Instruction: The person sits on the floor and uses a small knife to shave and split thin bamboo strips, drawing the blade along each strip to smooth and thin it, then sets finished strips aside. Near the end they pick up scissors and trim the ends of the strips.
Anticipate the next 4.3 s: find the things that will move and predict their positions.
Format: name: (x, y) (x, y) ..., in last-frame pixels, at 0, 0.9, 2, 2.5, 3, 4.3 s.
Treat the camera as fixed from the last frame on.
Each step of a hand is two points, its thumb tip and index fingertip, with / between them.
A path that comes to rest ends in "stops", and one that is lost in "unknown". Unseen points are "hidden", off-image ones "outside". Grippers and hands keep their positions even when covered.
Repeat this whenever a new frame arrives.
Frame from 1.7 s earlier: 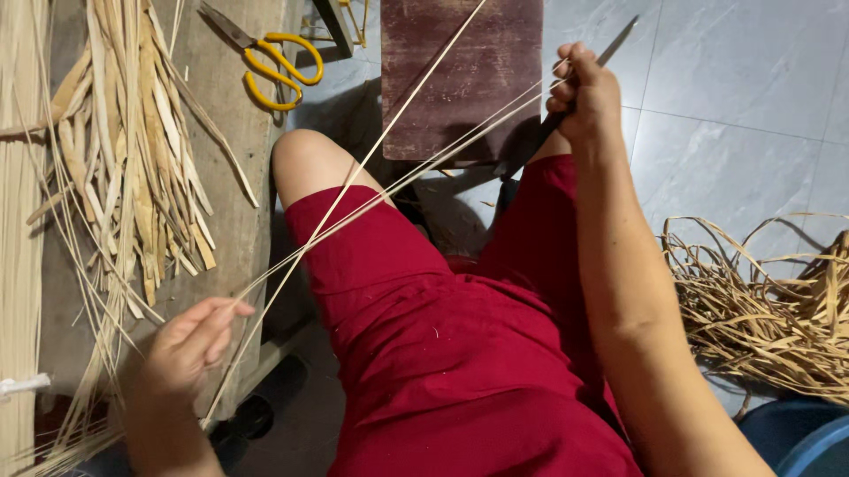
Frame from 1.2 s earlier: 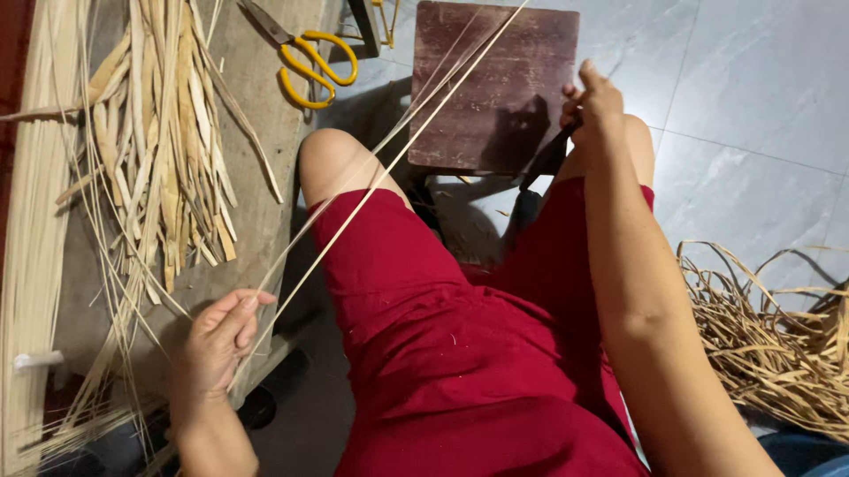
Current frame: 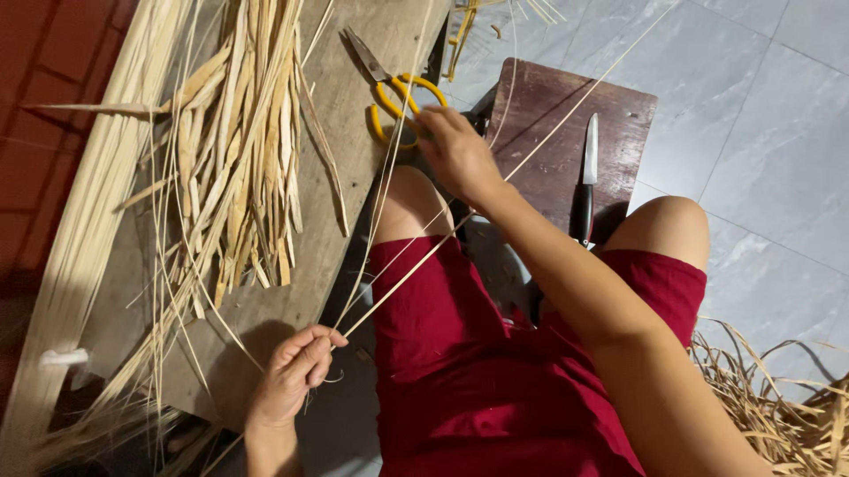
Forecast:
yellow-handled scissors: (391, 93) (536, 160) (621, 84) (622, 148) (605, 184) (572, 246)
long bamboo strip: (467, 217) (455, 225) (452, 208) (462, 215) (466, 212) (466, 247)
thin split bamboo strands: (382, 199) (396, 246) (453, 211) (368, 238) (453, 235) (524, 236)
left hand: (324, 340)/(340, 345) (284, 351)/(303, 352) (244, 390)/(262, 390) (289, 352)/(309, 358) (337, 345)/(352, 349) (483, 276)/(478, 268)
right hand: (423, 143)/(419, 118) (520, 156)/(510, 134) (657, 55)/(588, 65) (578, 150)/(590, 122) (558, 181)/(569, 153) (508, 248)/(534, 225)

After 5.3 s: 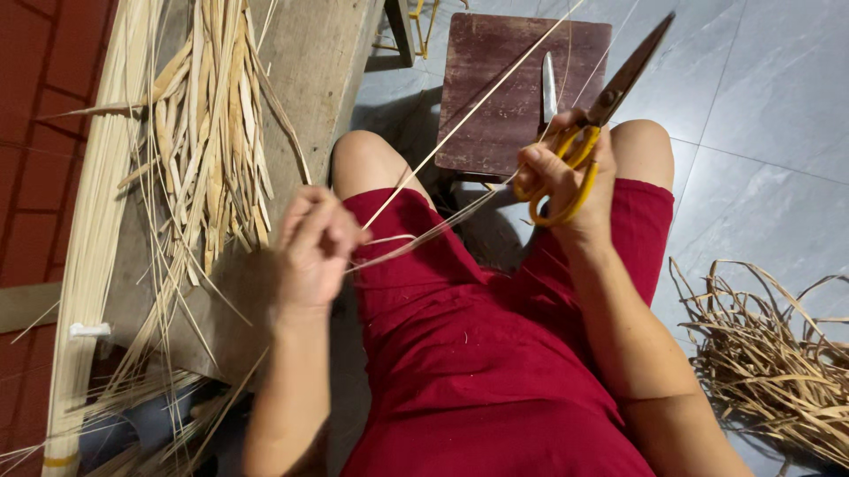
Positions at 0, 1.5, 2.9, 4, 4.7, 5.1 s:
yellow-handled scissors: (586, 135) (726, 76) (548, 213) (525, 213) (618, 116) (516, 183)
thin split bamboo strands: (471, 208) (553, 112) (450, 221) (431, 207) (426, 206) (450, 210)
left hand: (328, 205)/(331, 209) (338, 361)/(336, 329) (442, 247)/(465, 243) (405, 234)/(425, 226) (398, 235)/(420, 229) (438, 231)/(451, 232)
right hand: (532, 149)/(560, 122) (693, 62)/(722, 27) (512, 224)/(546, 173) (507, 257)/(527, 178) (577, 139)/(588, 107) (482, 214)/(498, 162)

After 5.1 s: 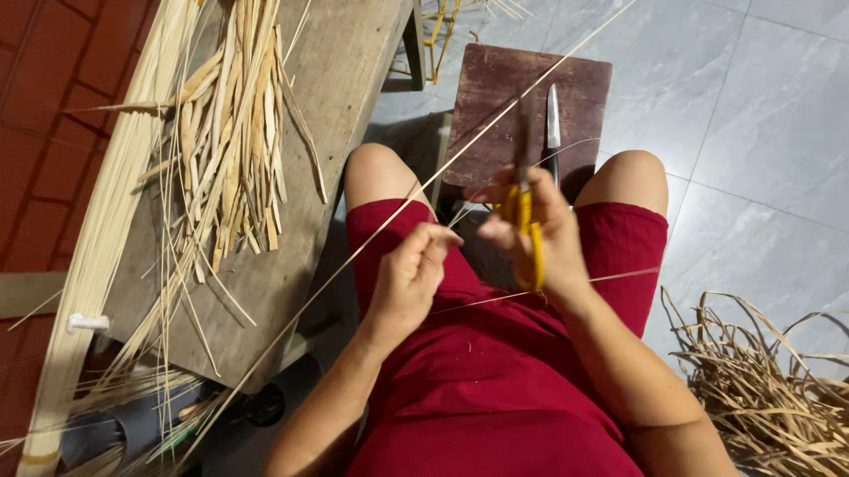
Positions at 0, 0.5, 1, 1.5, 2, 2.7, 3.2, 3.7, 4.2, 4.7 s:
yellow-handled scissors: (523, 199) (509, 152) (389, 254) (525, 217) (546, 177) (452, 195) (497, 184) (483, 197) (480, 201) (428, 229)
long bamboo strip: (405, 204) (405, 204) (405, 204) (405, 204) (405, 204) (405, 204) (405, 204) (405, 204) (405, 204) (393, 222)
thin split bamboo strands: (458, 221) (428, 232) (366, 258) (289, 248) (248, 259) (360, 186) (128, 147) hidden hidden hidden
left hand: (445, 240)/(457, 243) (393, 224)/(415, 230) (244, 208)/(262, 200) (84, 269)/(81, 243) (42, 304)/(35, 274) (394, 196)/(415, 181) (140, 147)/(140, 121) (134, 203)/(134, 200) (151, 236)/(141, 227) (345, 268)/(341, 249)
right hand: (489, 226)/(506, 178) (468, 178)/(484, 143) (387, 275)/(383, 236) (503, 220)/(503, 189) (522, 194)/(525, 163) (432, 221)/(432, 191) (468, 200)/(473, 181) (463, 213)/(461, 195) (462, 219)/(461, 203) (429, 246)/(423, 210)

